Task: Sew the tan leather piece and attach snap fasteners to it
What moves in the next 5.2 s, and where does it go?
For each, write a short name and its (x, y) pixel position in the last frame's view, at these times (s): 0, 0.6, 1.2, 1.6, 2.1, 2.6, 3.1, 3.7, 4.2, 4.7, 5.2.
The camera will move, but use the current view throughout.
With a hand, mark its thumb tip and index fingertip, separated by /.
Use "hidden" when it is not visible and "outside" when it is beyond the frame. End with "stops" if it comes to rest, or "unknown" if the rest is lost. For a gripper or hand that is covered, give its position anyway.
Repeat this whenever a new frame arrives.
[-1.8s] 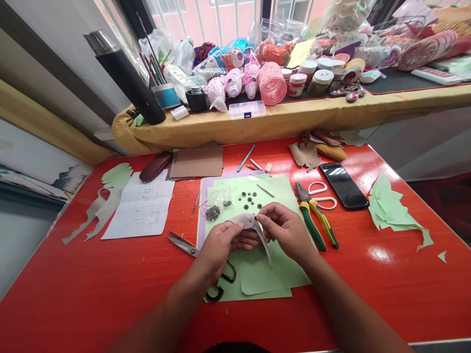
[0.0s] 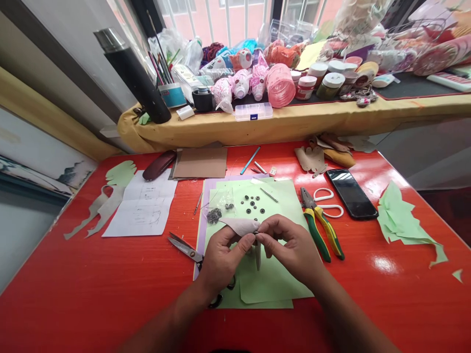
tan leather piece: (244, 227) (245, 228) (245, 229) (244, 226) (237, 214) (247, 213) (254, 209) (261, 212) (274, 215) (278, 222) (277, 220)
left hand: (253, 233)/(257, 225) (252, 232)/(256, 226) (255, 232)/(258, 229) (255, 228)/(257, 227) (234, 212)/(238, 213) (241, 209)/(240, 207) (241, 208)/(240, 207) (258, 218)/(254, 220) (269, 231)/(269, 237) (263, 228)/(265, 216) (258, 227)/(260, 218)
right hand: (257, 233)/(262, 235) (255, 234)/(254, 220) (255, 232)/(257, 233) (253, 228)/(255, 230) (259, 228)/(253, 236) (233, 263)/(223, 253) (256, 227)/(246, 212) (264, 224)/(260, 234) (271, 218)/(277, 239) (263, 232)/(260, 242) (260, 232)/(258, 241)

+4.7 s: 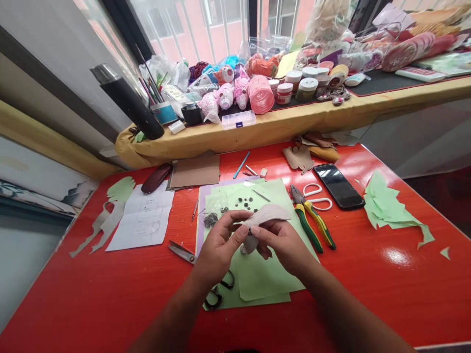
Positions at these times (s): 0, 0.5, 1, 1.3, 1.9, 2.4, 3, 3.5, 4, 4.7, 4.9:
tan leather piece: (263, 218) (264, 217) (256, 222) (255, 219) (249, 226) (249, 224) (247, 216) (241, 220) (228, 230) (221, 226) (220, 229)
left hand: (248, 224)/(252, 214) (246, 224)/(250, 216) (235, 213)/(256, 218) (243, 216)/(244, 207) (237, 234)/(235, 224) (230, 228)/(228, 231) (235, 226)/(244, 232) (242, 223)/(246, 228) (233, 236)/(234, 239) (227, 224)/(228, 235) (231, 228)/(231, 238)
right hand: (251, 228)/(251, 238) (248, 229)/(249, 238) (247, 237)/(249, 247) (245, 235)/(256, 249) (243, 237)/(246, 248) (243, 229)/(246, 243) (249, 220)/(254, 235) (247, 220)/(253, 236) (233, 234)/(240, 248) (238, 230)/(243, 242) (241, 231)/(241, 230)

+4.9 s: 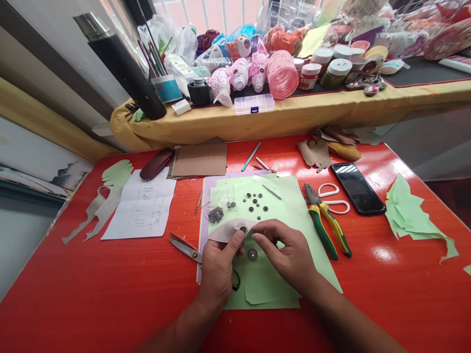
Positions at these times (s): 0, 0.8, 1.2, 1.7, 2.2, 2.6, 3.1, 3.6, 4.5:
tan leather piece: (230, 229) (233, 234) (233, 234) (233, 235) (234, 235) (232, 234) (234, 230) (235, 220) (237, 212)
pliers with green and yellow handles: (320, 212) (320, 212) (320, 212) (320, 212) (320, 212) (320, 212) (320, 212) (319, 214) (315, 242)
left hand: (242, 229)/(241, 239) (245, 234)/(245, 254) (245, 234)/(245, 255) (246, 234)/(245, 254) (248, 235)/(246, 255) (250, 236)/(248, 249) (245, 229)/(245, 227) (242, 215)/(244, 211) (245, 208)/(243, 203)
right hand: (255, 235)/(253, 233) (256, 237)/(253, 232) (257, 238)/(256, 240) (256, 237)/(254, 233) (260, 236)/(256, 236) (254, 239)/(252, 236) (300, 218)/(304, 207) (318, 227)/(325, 211) (318, 254)/(307, 236)

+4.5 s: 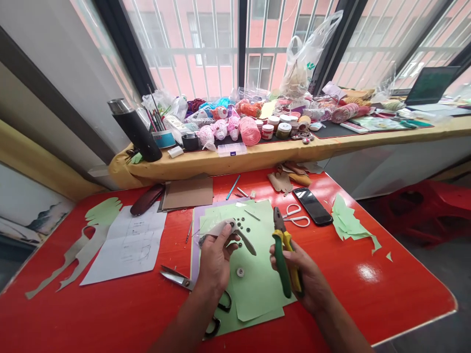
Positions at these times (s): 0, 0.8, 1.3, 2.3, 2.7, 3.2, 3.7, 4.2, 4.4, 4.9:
tan leather piece: (226, 229) (254, 278) (250, 282) (222, 224) (223, 227) (218, 229) (215, 232) (216, 235) (217, 237) (220, 236)
pliers with green and yellow handles: (283, 245) (270, 237) (268, 243) (248, 273) (248, 270) (245, 268) (245, 269) (246, 273) (246, 274) (247, 269)
left hand: (232, 225)/(230, 223) (253, 240)/(259, 240) (251, 242)/(254, 245) (228, 221)/(225, 218) (235, 224)/(230, 221) (232, 228)/(228, 222) (230, 232)/(227, 227) (233, 236)/(228, 232) (233, 238)/(227, 233) (237, 239)/(231, 233)
right hand: (285, 252)/(279, 243) (263, 242)/(263, 235) (263, 252)/(258, 232) (243, 283)/(236, 265) (241, 277)/(237, 260) (239, 278)/(236, 257) (239, 281)/(235, 257) (241, 284)/(235, 261) (240, 282)/(234, 263) (242, 276)/(235, 262)

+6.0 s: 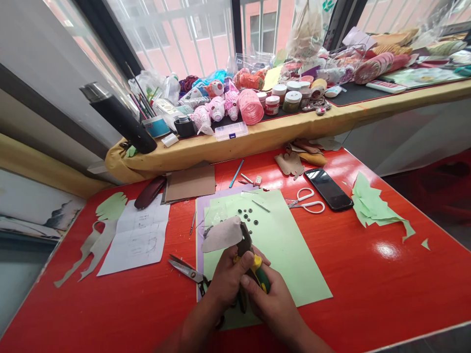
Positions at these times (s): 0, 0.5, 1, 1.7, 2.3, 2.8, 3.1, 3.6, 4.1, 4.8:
tan leather piece: (223, 234) (221, 232) (219, 228) (216, 218) (208, 211) (210, 211) (212, 211) (202, 214) (199, 215) (230, 207)
pliers with green and yellow handles: (249, 262) (248, 261) (246, 261) (242, 250) (235, 236) (237, 236) (238, 236) (234, 243) (229, 251) (248, 241)
left hand: (256, 249)/(265, 264) (262, 251)/(261, 246) (261, 248)/(250, 244) (251, 236)/(254, 233) (241, 210)/(239, 227) (246, 210)/(241, 224) (245, 210)/(248, 222) (214, 218)/(218, 224) (213, 208)/(219, 207) (236, 235)/(230, 217)
right hand: (243, 272)/(236, 251) (243, 264)/(237, 248) (243, 277)/(237, 245) (240, 257)/(227, 253) (232, 244)/(229, 258) (233, 245)/(230, 261) (234, 246)/(228, 257) (230, 254)/(226, 265) (223, 268)/(220, 267) (237, 250)/(234, 254)

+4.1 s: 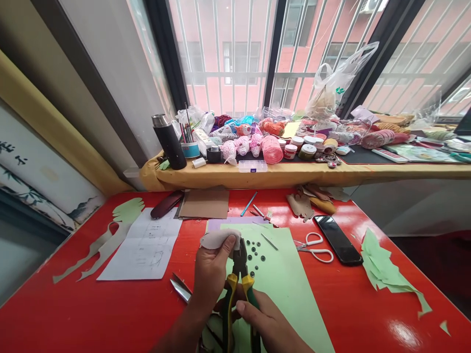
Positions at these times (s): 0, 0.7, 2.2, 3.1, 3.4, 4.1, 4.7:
tan leather piece: (220, 238) (245, 237) (251, 241) (240, 245) (246, 258) (260, 285) (255, 295)
pliers with green and yellow handles: (240, 282) (258, 276) (257, 277) (299, 285) (313, 272) (309, 278) (315, 279)
left hand: (235, 234)/(237, 234) (250, 267)/(244, 247) (241, 264)/(238, 242) (226, 226)/(232, 221) (232, 238)/(239, 235) (249, 258)/(251, 260) (250, 271)/(253, 265)
right hand: (236, 298)/(227, 299) (249, 282)/(241, 287) (253, 298)/(240, 297) (292, 295)/(299, 320) (318, 283)/(316, 280) (311, 289)/(309, 268) (261, 271)/(257, 269)

